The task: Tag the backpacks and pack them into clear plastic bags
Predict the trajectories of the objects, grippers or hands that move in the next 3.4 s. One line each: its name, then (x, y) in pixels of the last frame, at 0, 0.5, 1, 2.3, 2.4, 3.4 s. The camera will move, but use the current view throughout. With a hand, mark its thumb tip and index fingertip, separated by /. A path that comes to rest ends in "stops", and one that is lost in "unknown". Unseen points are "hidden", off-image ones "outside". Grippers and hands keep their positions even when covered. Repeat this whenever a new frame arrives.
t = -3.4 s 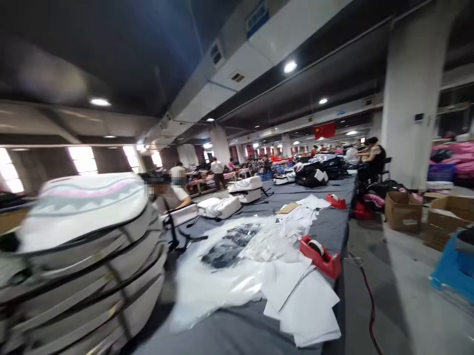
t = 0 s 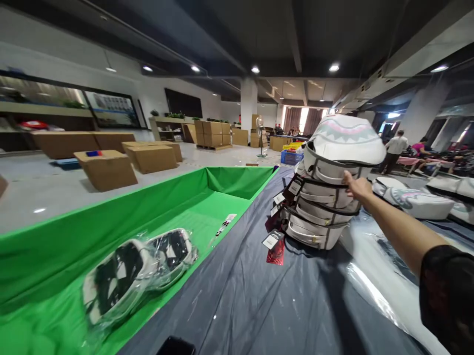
white shark-print backpack: (344, 151) (364, 137) hidden hidden hidden hidden
right hand: (344, 175)/(345, 188) (418, 137)/(405, 149) unknown

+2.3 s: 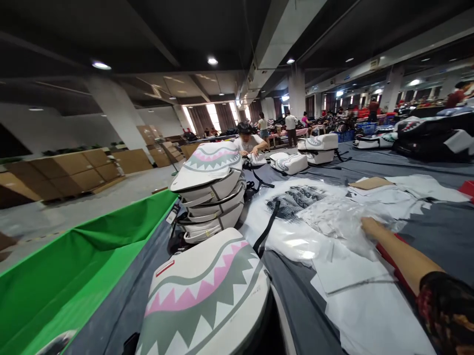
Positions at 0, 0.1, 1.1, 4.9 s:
right hand: (353, 221)/(357, 220) (346, 218)/(350, 217) (367, 279)/(371, 261) unknown

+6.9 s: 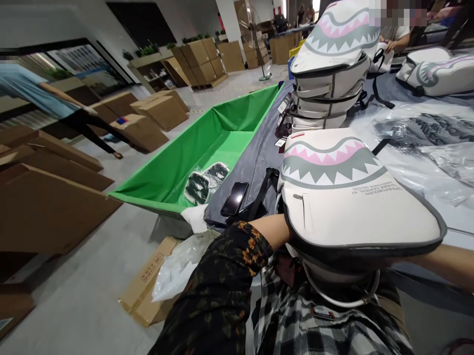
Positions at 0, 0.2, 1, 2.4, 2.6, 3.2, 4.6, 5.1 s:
white shark-print backpack: hidden hidden (340, 212) (328, 193) (326, 187) (339, 203) (338, 194) (346, 196)

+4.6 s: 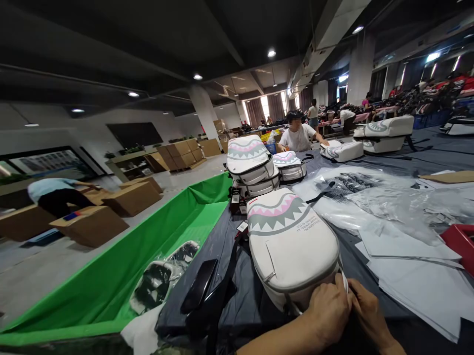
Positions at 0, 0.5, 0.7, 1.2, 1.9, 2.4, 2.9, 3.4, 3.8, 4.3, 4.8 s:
white shark-print backpack: (293, 247) (297, 247) (296, 252) (294, 246) (294, 250) (283, 246) (283, 247) stops
white wrapping paper sheet: hidden hidden hidden hidden hidden (414, 291) (411, 287) outside (311, 353) (301, 353) (315, 345)
left hand: (348, 298)/(341, 285) (372, 318)/(354, 304) (337, 352)/(332, 331) (324, 328)/(322, 336) (286, 311)/(288, 297) (302, 325)/(309, 314) outside/(344, 338) (363, 354)/outside (278, 329)/(289, 324) (276, 321)/(273, 312) (304, 325)/(305, 321)

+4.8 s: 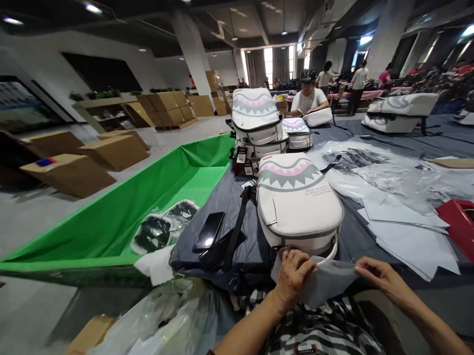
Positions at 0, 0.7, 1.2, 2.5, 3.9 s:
white shark-print backpack: (298, 204) (300, 206) (300, 207) (308, 195) (299, 204)
white wrapping paper sheet: (322, 278) (324, 249) (318, 260) (325, 215) (313, 255)
left hand: (314, 264)/(315, 261) (309, 263)/(319, 257) (304, 267)/(309, 263) (302, 216)/(293, 219) (299, 257)/(293, 255)
right hand: (353, 265)/(356, 271) (350, 235)/(350, 235) (338, 252)/(332, 254) (348, 203)/(344, 209) (331, 239)/(327, 247)

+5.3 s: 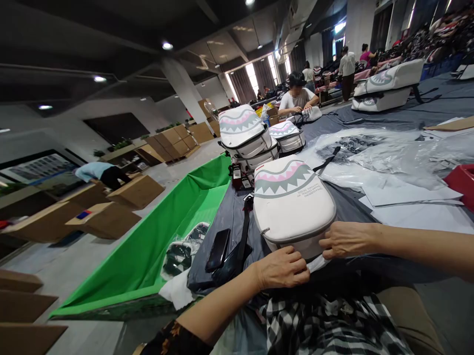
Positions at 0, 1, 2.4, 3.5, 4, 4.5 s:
white wrapping paper sheet: (317, 262) (329, 253) (326, 254) (335, 249) stops
left hand: (305, 274)/(305, 272) (326, 262)/(321, 272) (322, 270)/(319, 264) (319, 270)/(319, 267) (312, 264)/(317, 266) (320, 264)/(320, 267)
right hand: (327, 246)/(331, 253) (329, 236)/(334, 242) (326, 260)/(323, 256) (410, 221)/(409, 217) unknown

